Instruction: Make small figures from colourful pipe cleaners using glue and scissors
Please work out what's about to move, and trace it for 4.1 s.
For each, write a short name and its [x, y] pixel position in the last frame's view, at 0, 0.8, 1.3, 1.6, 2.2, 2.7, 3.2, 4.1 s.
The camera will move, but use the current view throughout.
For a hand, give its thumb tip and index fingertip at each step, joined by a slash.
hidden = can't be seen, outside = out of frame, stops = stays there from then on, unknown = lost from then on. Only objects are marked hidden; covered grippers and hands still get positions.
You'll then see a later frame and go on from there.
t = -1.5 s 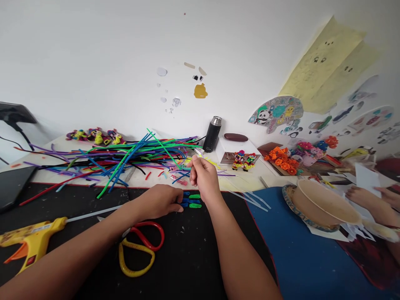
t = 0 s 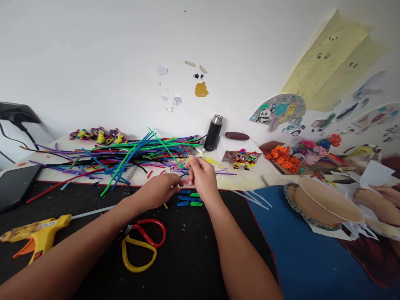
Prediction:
folded blue pipe cleaner piece: [184, 181] [184, 174] [180, 164] [181, 167] [177, 165] [179, 167] [178, 164] [173, 162]
left hand: [179, 187]/[182, 189] [183, 177]/[180, 181] [180, 165]/[173, 174] [185, 169]/[176, 175] [182, 169]/[175, 175] [180, 170]/[178, 173] [179, 164]/[176, 163] [175, 162]/[172, 164]
right hand: [191, 155]/[186, 168] [188, 155]/[185, 169] [186, 157]/[184, 165] [182, 160]/[182, 167] [179, 164]/[180, 167] [180, 161]/[183, 167] [182, 160]/[185, 167] [174, 165]/[176, 173]

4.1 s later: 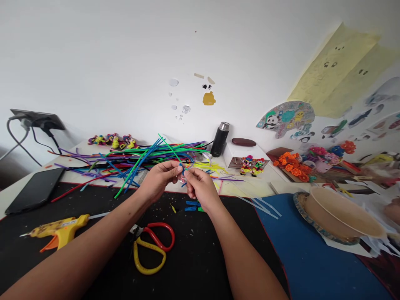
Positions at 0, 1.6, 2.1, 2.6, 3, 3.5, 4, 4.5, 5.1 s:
yellow hot glue gun: [64, 229] [53, 226] [81, 200] [134, 189] [183, 183] [212, 175] [206, 172] [204, 167] [207, 170]
folded blue pipe cleaner piece: [182, 167] [64, 264] [97, 256] [133, 248] [166, 240] [179, 163] [178, 162] [174, 159] [173, 159]
left hand: [185, 168]/[181, 170] [54, 273]/[71, 263] unknown
right hand: [184, 170]/[185, 178] [47, 231]/[62, 239] [55, 236]/[75, 227] [113, 218]/[118, 223] [178, 185]/[166, 192] [209, 173]/[198, 179] [206, 168]/[192, 179] [203, 163]/[193, 173] [204, 166]/[192, 176]

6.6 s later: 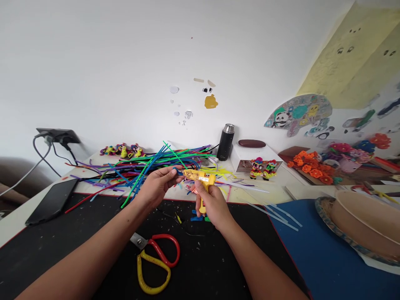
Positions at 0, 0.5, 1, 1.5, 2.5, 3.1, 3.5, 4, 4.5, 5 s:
right hand: [196, 178]/[191, 194] [196, 179]/[192, 196] [197, 178]/[194, 196] [196, 178]/[194, 197] [196, 179]/[196, 197] [196, 179]/[197, 198] stops

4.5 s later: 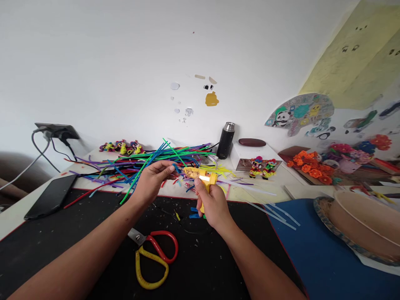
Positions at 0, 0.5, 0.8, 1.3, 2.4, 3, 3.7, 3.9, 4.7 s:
yellow hot glue gun: [205, 178] [204, 177] [204, 177] [203, 178] [176, 203] [153, 226] stops
folded blue pipe cleaner piece: [176, 170] [175, 168] [174, 167] [173, 166] [162, 158] [166, 161] [177, 171] [178, 171] [181, 174]
folded green pipe cleaner piece: hidden hidden hidden hidden [211, 206] [211, 206] [208, 207] [207, 206] [202, 195]
left hand: [177, 167]/[175, 166] [176, 166]/[173, 166] [174, 165]/[172, 165] [173, 164]/[171, 164] [162, 157]/[159, 158] [166, 160]/[165, 162] [177, 167]/[176, 170] [178, 168]/[177, 171] [182, 171]/[180, 175]
right hand: [195, 177]/[196, 197] [195, 177]/[197, 198] [194, 178]/[197, 200] [193, 177]/[197, 200] [169, 210]/[177, 204] [156, 233]/[164, 220] [212, 201]/[210, 204] [212, 203]/[209, 207] [204, 197]/[206, 198]

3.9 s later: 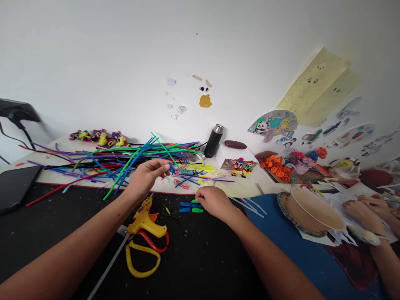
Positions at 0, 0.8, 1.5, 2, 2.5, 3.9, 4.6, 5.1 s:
folded blue pipe cleaner piece: [172, 168] [175, 171] [178, 173] [179, 174] [179, 175] [181, 177] stops
folded green pipe cleaner piece: [195, 201] [191, 191] [183, 172] [182, 173] [181, 174] [183, 179] stops
left hand: [173, 165]/[170, 168] [177, 169]/[173, 172] [181, 172]/[177, 174] [184, 175]/[178, 175] [184, 174]/[178, 176] [185, 174]/[180, 177] [183, 175]/[178, 177] [185, 177]/[180, 179]
right hand: [200, 198]/[196, 201] [193, 192]/[194, 194] [183, 175]/[185, 177] [182, 176]/[184, 178] [181, 177]/[184, 180] [187, 176]/[186, 180] [180, 185]/[181, 176] [184, 183]/[182, 181]

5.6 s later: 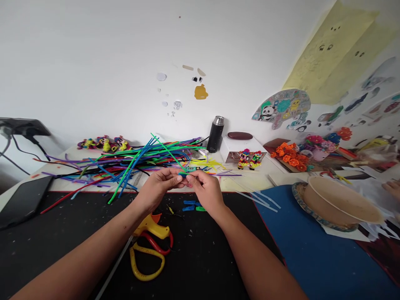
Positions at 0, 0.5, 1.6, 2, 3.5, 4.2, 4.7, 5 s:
left hand: [184, 177]/[183, 174] [184, 177]/[180, 178] [181, 178]/[176, 180] [182, 178]/[176, 181] [185, 181]/[182, 178] [183, 181]/[180, 183] stops
right hand: [188, 176]/[186, 179] [186, 177]/[184, 181] [185, 178]/[182, 183] [185, 179]/[181, 182] [185, 178]/[184, 185] [183, 179]/[185, 190] [184, 180]/[184, 188] [185, 177]/[188, 190]

